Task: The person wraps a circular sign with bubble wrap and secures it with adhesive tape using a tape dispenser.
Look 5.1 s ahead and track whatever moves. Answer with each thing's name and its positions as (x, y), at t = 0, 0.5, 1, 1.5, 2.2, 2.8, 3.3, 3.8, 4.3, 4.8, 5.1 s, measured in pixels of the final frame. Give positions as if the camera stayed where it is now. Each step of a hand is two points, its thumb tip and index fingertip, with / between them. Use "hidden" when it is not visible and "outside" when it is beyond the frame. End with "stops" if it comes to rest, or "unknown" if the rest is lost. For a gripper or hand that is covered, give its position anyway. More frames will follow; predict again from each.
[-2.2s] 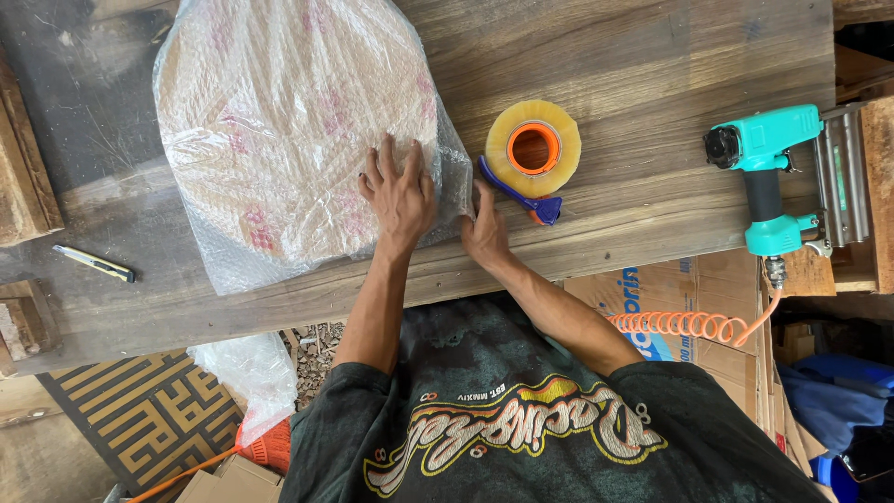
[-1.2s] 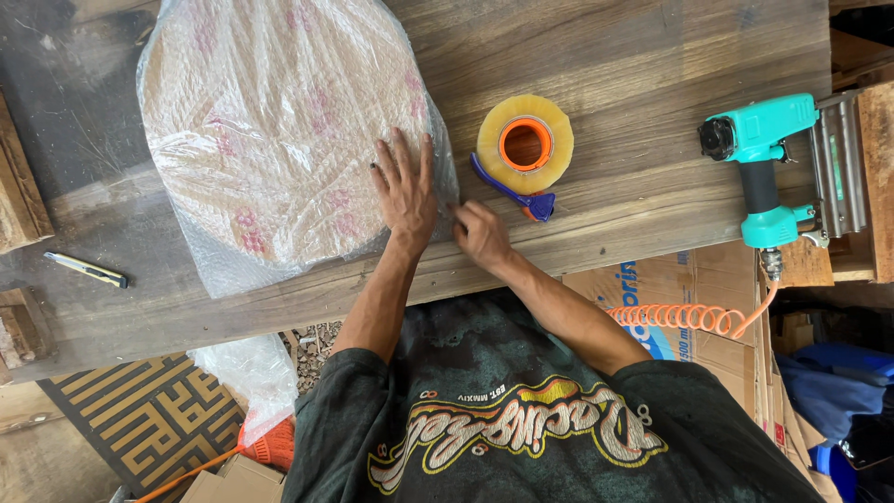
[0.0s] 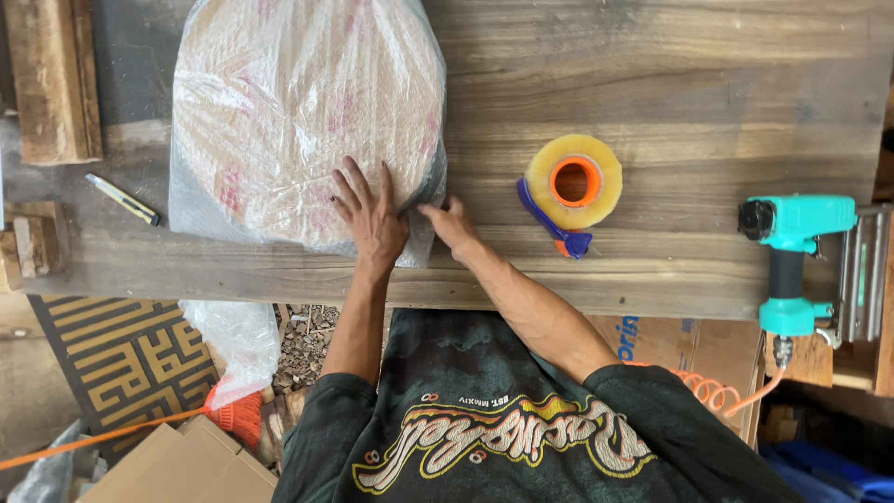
round sign covered in bubble wrap: (307, 112) (275, 107) (267, 100) (266, 110) (270, 118) (263, 113) (264, 106) (270, 140) stops
blue and orange tape dispenser with tape roll: (571, 187) (571, 187) (571, 187) (571, 187) (571, 187) (571, 187) (572, 184) (546, 176) (490, 153) (400, 152) (333, 242)
left hand: (403, 210)/(381, 157) (357, 225)/(322, 173) (334, 227)/(340, 191) (330, 233)/(328, 196) (332, 213)/(320, 208) (351, 230)/(330, 210) (395, 211)/(360, 203) (522, 220)/(518, 205) (482, 238)/(476, 217) (427, 283)/(421, 281) (402, 285)/(379, 273)
right hand: (416, 206)/(424, 205) (364, 225)/(369, 226) (360, 229)/(362, 224) (348, 230)/(355, 224) (326, 205)/(334, 196) (327, 195)/(332, 184) (515, 196)/(547, 162) (523, 195)/(570, 156) (462, 151)/(500, 120) (375, 166)/(404, 109) (338, 298)/(337, 222)

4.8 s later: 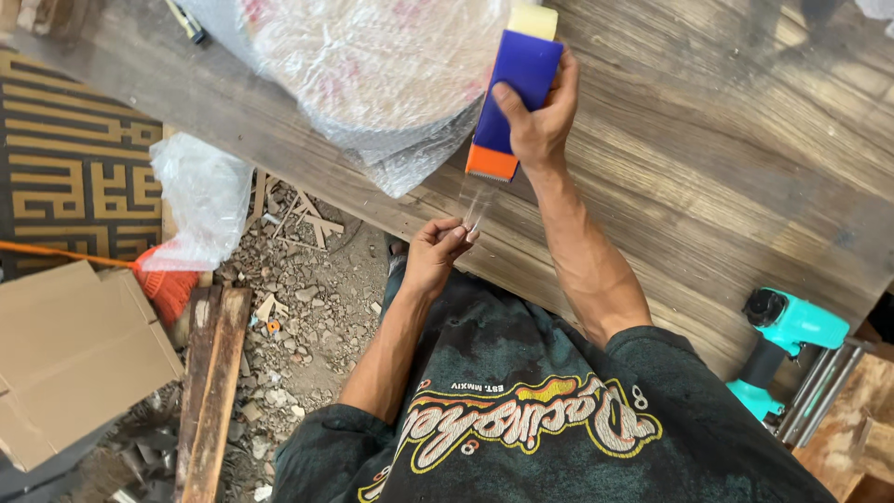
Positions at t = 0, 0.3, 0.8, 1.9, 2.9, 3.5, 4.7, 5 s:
round sign covered in bubble wrap: (384, 35) (384, 35) (384, 35) (378, 1) (375, 3) outside (372, 2) outside
blue and orange tape dispenser with tape roll: (518, 87) (416, 142) (369, 122) (311, 58) (372, 26) (353, 12) outside outside
left hand: (463, 231)/(457, 227) (432, 224)/(407, 203) (407, 177)/(393, 154) (391, 162)/(363, 117) (388, 123)/(386, 86) (382, 133)/(407, 94) (401, 136)/(388, 113) (402, 134)/(400, 103)
right hand: (502, 85)/(552, 44) (409, 196)/(447, 119) (359, 203)/(409, 108) (333, 143)/(366, 38) (373, 123)/(441, 23) (350, 105)/(417, 6) (330, 14)/outside (335, 26)/outside

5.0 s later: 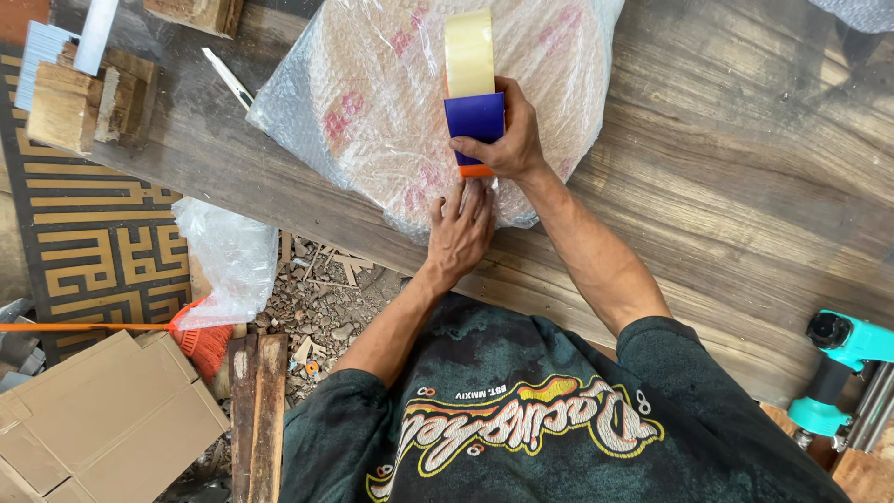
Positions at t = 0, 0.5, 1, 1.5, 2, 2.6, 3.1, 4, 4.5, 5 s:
round sign covered in bubble wrap: (458, 87) (458, 84) (460, 77) (465, 87) (465, 78) (463, 75) (466, 99) (465, 127) stops
blue and orange tape dispenser with tape roll: (472, 92) (485, 68) (470, 54) (474, 58) (482, 46) (575, 53) (593, 129) (506, 190) (428, 220) (434, 199)
left hand: (491, 214)/(490, 187) (493, 213)/(489, 181) (503, 195)/(487, 187) (469, 151)/(478, 153) (470, 155)/(472, 162) (472, 138)/(460, 98) (504, 206)/(484, 169) (470, 287)/(473, 276) (418, 262)/(420, 259) (420, 231)/(415, 227)
right hand: (455, 144)/(483, 79) (463, 94)/(485, 51) (451, 103)/(478, 37) (439, 135)/(487, 74) (431, 113)/(476, 85) (515, 115)/(583, 65) (560, 155)/(602, 115) (501, 179)/(498, 157) (412, 267)/(438, 197) (417, 254)/(445, 189)

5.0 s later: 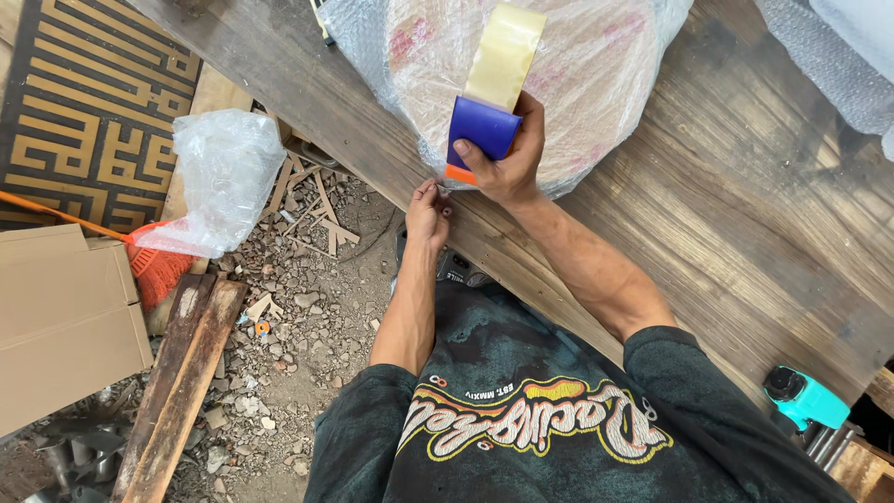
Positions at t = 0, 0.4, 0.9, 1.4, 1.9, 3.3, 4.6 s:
round sign covered in bubble wrap: (524, 59) (519, 55) (509, 49) (513, 45) (514, 38) (523, 39) (527, 37)
blue and orange tape dispenser with tape roll: (494, 95) (479, 78) (476, 67) (501, 44) (517, 36) outside (546, 63)
left hand: (435, 184)/(432, 179) (444, 178)/(444, 174) (458, 188)/(456, 188) (472, 184)/(453, 184) (473, 131)/(469, 112) (471, 106)/(470, 111) (477, 122)/(476, 115)
right hand: (461, 146)/(505, 93) (445, 135)/(491, 79) (442, 128)/(487, 67) (466, 82)/(513, 34) (491, 50)/(530, 27) (458, 38)/(521, 0) (483, 122)/(475, 108)

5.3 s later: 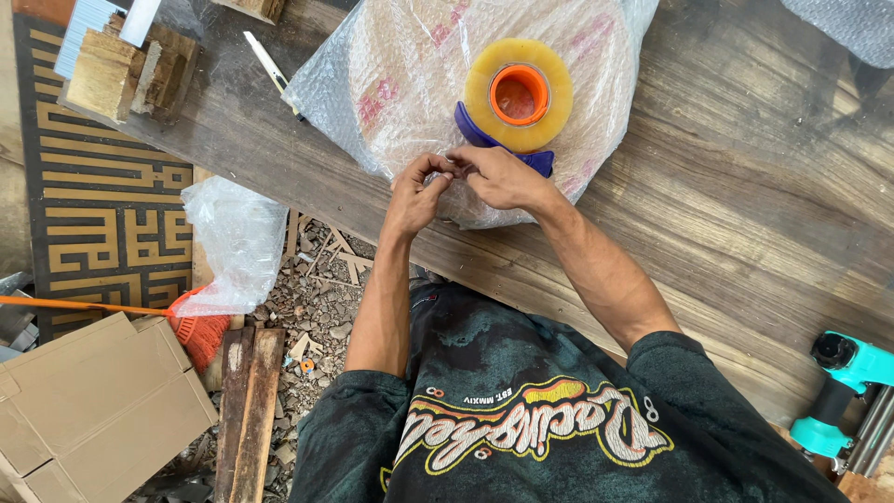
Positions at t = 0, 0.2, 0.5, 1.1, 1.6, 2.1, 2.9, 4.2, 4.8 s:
blue and orange tape dispenser with tape roll: (515, 101) (515, 101) (515, 101) (515, 101) (515, 101) (514, 98) (490, 197) (443, 135) (444, 113)
left hand: (456, 176)/(456, 170) (453, 176)/(458, 171) (451, 175)/(455, 173) (456, 162)/(453, 158) (449, 160)/(438, 135) (416, 208)/(381, 193) (472, 272)/(471, 267) (413, 206)/(422, 209) (433, 219)/(421, 212)
right hand: (468, 176)/(446, 164) (467, 177)/(444, 159) (466, 173)/(451, 147) (468, 162)/(466, 145) (470, 186)/(460, 166) (481, 156)/(505, 108) (471, 221)/(485, 195) (411, 183)/(455, 134) (415, 157)/(448, 114)

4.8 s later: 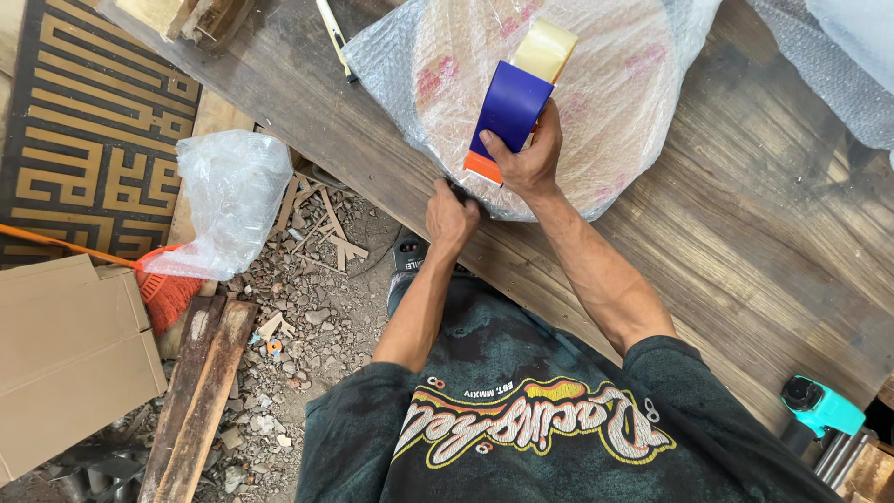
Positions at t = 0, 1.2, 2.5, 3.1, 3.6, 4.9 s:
round sign covered in bubble wrap: (545, 81) (544, 86) (549, 83) (539, 86) (556, 84) (579, 100)
blue and orange tape dispenser with tape roll: (521, 95) (555, 60) (583, 67) (618, 102) (690, 177) (740, 235)
left hand: (466, 206)/(453, 198) (494, 160)/(482, 157) (480, 166)/(476, 160) (485, 130)/(452, 117) (566, 222)/(544, 165) (638, 247)/(642, 204)
right hand: (486, 131)/(522, 98) (516, 93)/(557, 56) (531, 110)/(577, 91) (565, 148)/(615, 130) (637, 201)/(682, 194) (695, 253)/(716, 230)

